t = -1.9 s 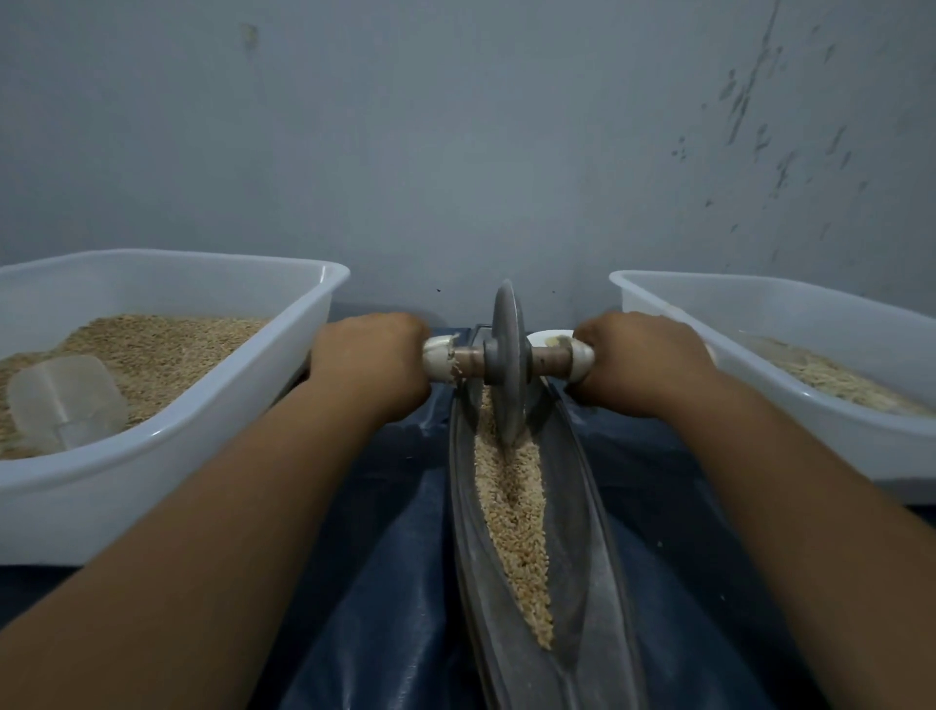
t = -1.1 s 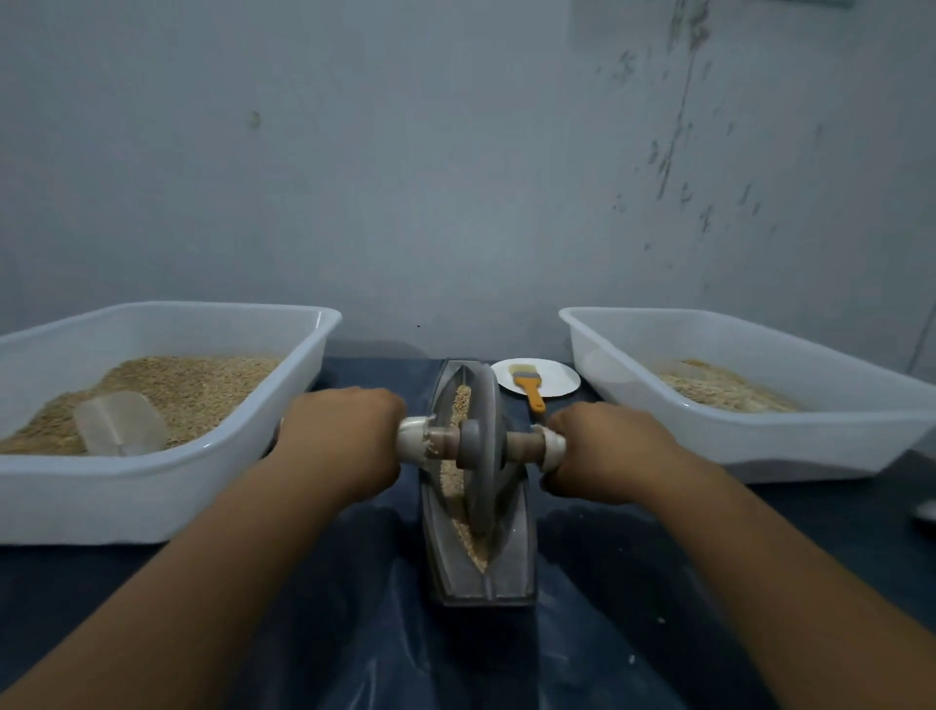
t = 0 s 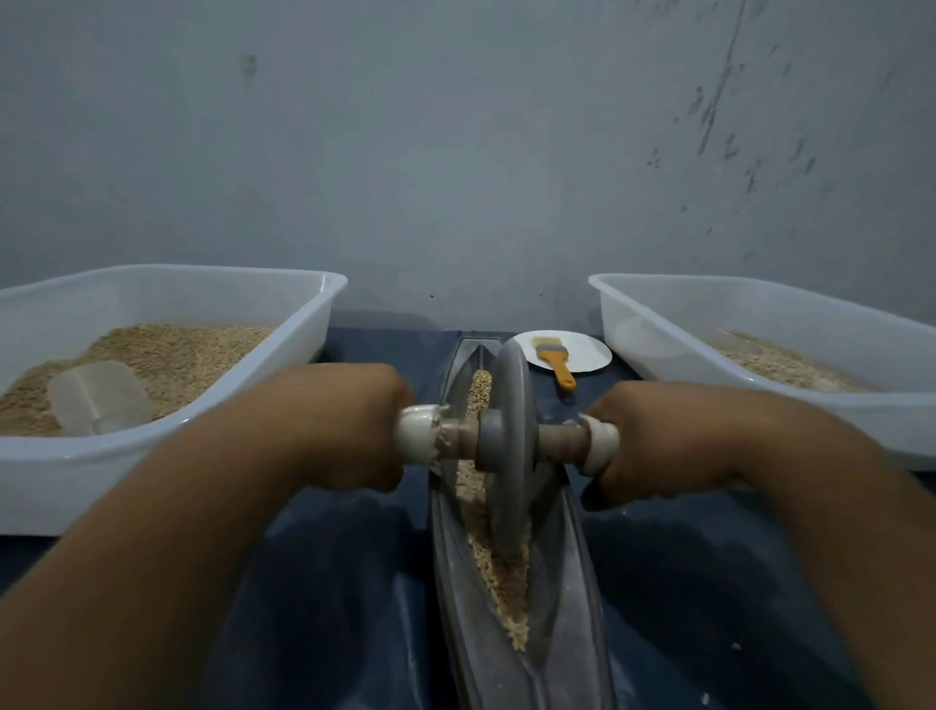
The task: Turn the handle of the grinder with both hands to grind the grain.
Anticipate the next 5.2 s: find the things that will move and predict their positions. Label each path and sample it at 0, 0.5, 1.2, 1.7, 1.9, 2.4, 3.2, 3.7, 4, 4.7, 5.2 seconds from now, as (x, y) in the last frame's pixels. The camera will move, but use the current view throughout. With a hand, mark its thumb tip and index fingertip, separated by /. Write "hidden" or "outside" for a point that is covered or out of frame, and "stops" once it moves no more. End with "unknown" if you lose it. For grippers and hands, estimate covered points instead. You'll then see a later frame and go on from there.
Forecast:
metal grinding wheel with two handles: (509, 442) (519, 464) (504, 430) (504, 432) (518, 470) (516, 474) (502, 432) (503, 418) (499, 439) (499, 388) (493, 391)
left hand: (390, 479)/(396, 452) (378, 510)/(381, 475) (397, 472)/(394, 446) (393, 479)/(390, 453) (380, 523)/(379, 489) (371, 534)/(380, 502) (390, 467)/(386, 442) (395, 439)/(393, 421) (385, 487)/(384, 459) (408, 381)/(400, 377) (393, 392)/(397, 384)
right hand: (583, 506)/(589, 477) (596, 533)/(605, 500) (564, 474)/(580, 451) (560, 475)/(576, 450) (602, 546)/(610, 520) (604, 551)/(618, 524) (560, 475)/(580, 451) (553, 444)/(583, 433) (567, 486)/(586, 459) (562, 394)/(581, 387) (561, 379)/(574, 380)

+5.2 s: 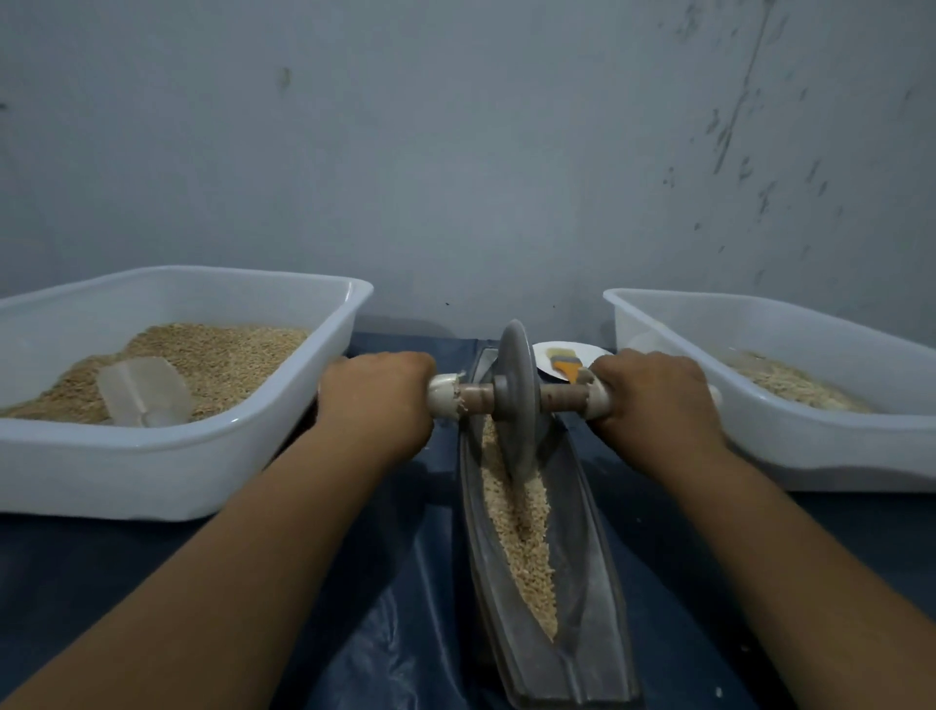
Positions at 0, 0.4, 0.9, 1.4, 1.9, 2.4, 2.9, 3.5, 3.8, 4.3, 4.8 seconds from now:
metal grinding wheel with two handles: (516, 398) (529, 431) (519, 415) (520, 413) (520, 420) (524, 428) (530, 446) (524, 430) (547, 470) (543, 464) (545, 472)
left hand: (421, 395)/(426, 388) (422, 453)/(425, 429) (424, 425)/(426, 412) (427, 417)/(423, 408) (424, 446)/(421, 427) (417, 464)/(418, 439) (410, 486)/(409, 454) (411, 461)/(413, 437) (397, 522)/(410, 478) (393, 512)/(403, 472) (393, 524)/(404, 478)
right hand: (581, 389)/(593, 390) (611, 480)/(625, 456) (596, 438)/(613, 428) (594, 431)/(616, 427) (596, 446)/(614, 436) (603, 464)/(616, 445) (611, 495)/(623, 469) (585, 469)/(603, 447) (640, 545)/(626, 498) (632, 538)/(636, 506) (644, 544)/(648, 514)

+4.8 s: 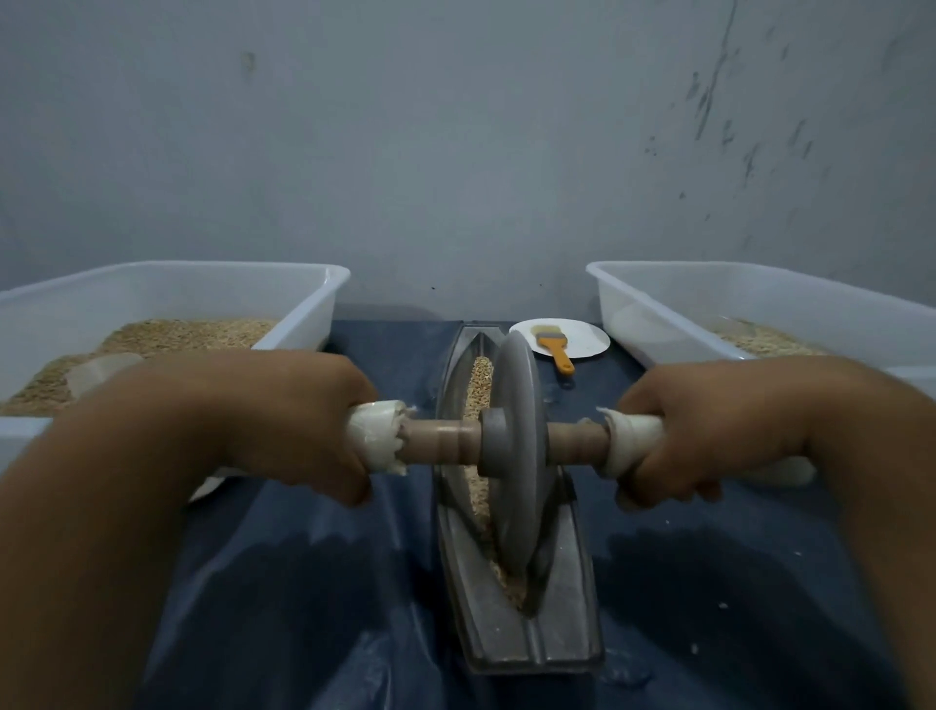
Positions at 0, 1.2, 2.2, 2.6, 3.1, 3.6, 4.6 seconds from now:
metal grinding wheel with two handles: (516, 444) (510, 435) (506, 426) (513, 445) stops
left hand: (364, 504)/(375, 459) (380, 485)/(386, 448) (377, 477)/(371, 445) (362, 508)/(374, 464) (367, 499)/(383, 459) (370, 496)/(374, 456) (359, 501)/(370, 459)
right hand: (615, 509)/(622, 480) (598, 496)/(610, 470) (578, 474)/(598, 447) (622, 513)/(607, 487) (603, 508)/(595, 474) (602, 504)/(617, 478) (607, 512)/(601, 476)

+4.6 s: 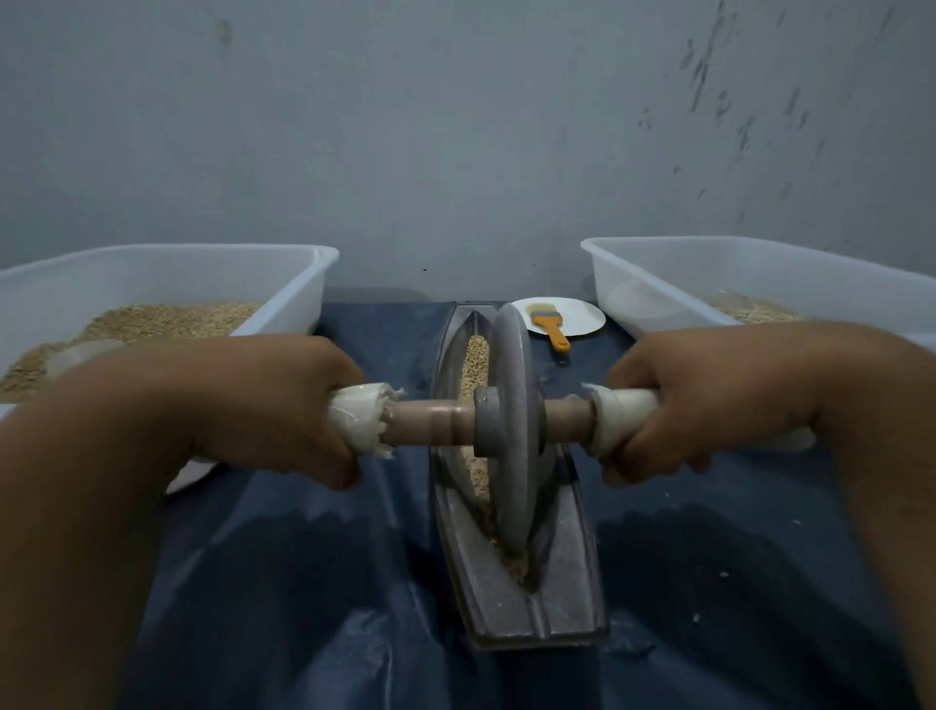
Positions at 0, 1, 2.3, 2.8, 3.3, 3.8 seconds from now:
metal grinding wheel with two handles: (512, 422) (505, 397) (508, 398) (504, 397) (505, 400) (481, 358)
left hand: (354, 482)/(364, 440) (375, 435)/(371, 404) (381, 435)/(377, 409) (377, 440)/(377, 413) (385, 435)/(379, 408) (392, 380)/(379, 359)
right hand: (608, 486)/(600, 451) (574, 442)/(589, 416) (579, 445)/(579, 417) (576, 438)/(576, 412) (597, 439)/(586, 410) (565, 363)/(554, 329)

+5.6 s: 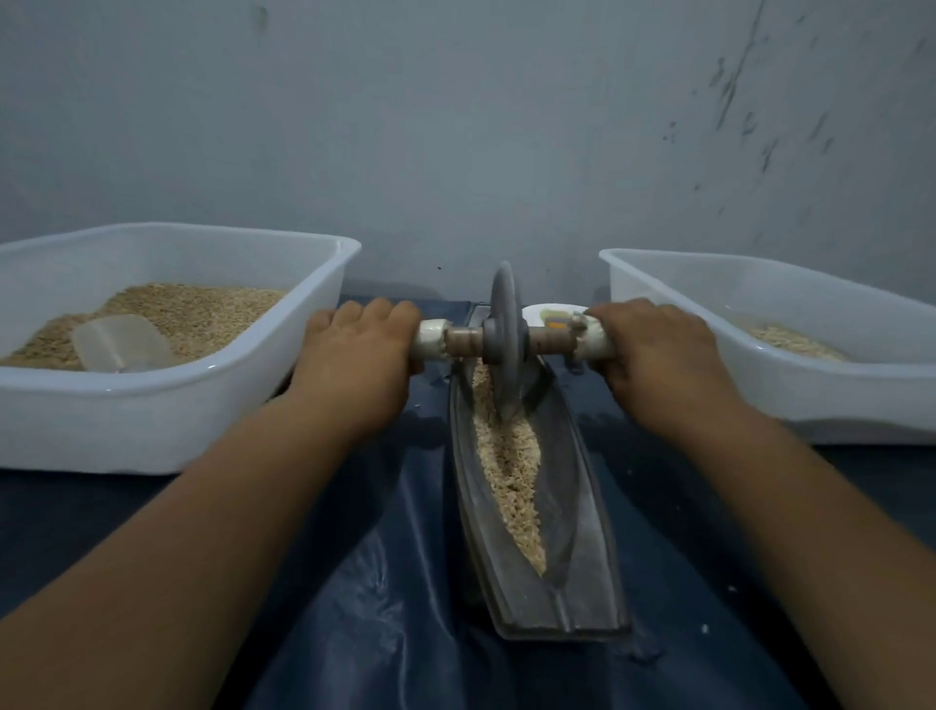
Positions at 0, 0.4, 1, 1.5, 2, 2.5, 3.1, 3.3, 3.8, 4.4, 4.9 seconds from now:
metal grinding wheel with two handles: (506, 340) (521, 363) (518, 364) (529, 392) (548, 424) (547, 423) (547, 420) (545, 419) (552, 427) (546, 421) (532, 389)
left hand: (421, 347)/(415, 326) (428, 357)/(423, 341) (431, 365)/(425, 348) (426, 406)/(415, 385) (422, 469)/(430, 411) (419, 489)/(417, 411) (411, 464)/(417, 399) (401, 474)/(408, 402) (395, 464)/(393, 408) (399, 454)/(399, 398) (424, 400)/(413, 359)
right hand: (592, 358)/(584, 323) (600, 400)/(595, 378) (597, 395)/(595, 371) (616, 454)/(613, 416) (664, 500)/(620, 444) (657, 501)/(622, 444) (640, 493)/(621, 443) (636, 491)/(612, 433) (662, 504)/(629, 453) (656, 487)/(627, 446) (604, 448)/(618, 421)

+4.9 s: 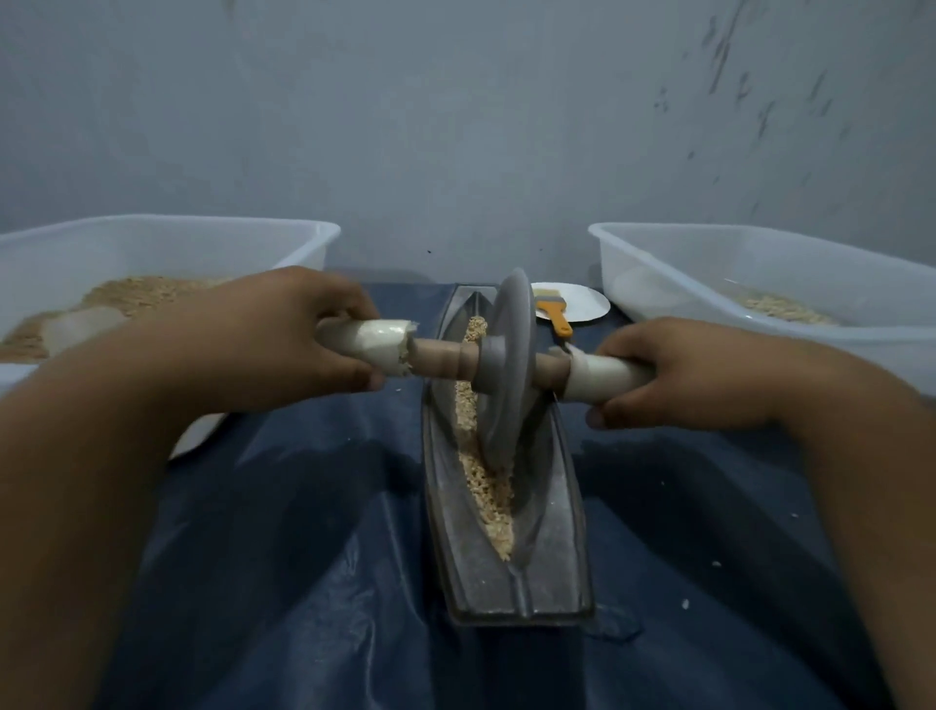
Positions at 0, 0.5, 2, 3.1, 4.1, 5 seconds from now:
metal grinding wheel with two handles: (506, 366) (499, 354) (516, 403) (514, 381) (504, 353) (513, 398)
left hand: (393, 381)/(382, 340) (406, 374)/(387, 340) (378, 394)/(375, 388) (409, 385)/(376, 366) (401, 380)/(365, 348) (371, 429)/(362, 388)
right hand: (583, 425)/(598, 396) (562, 390)/(578, 368) (631, 454)/(606, 429) (576, 432)/(588, 403) (564, 388)/(582, 363) (606, 469)/(599, 432)

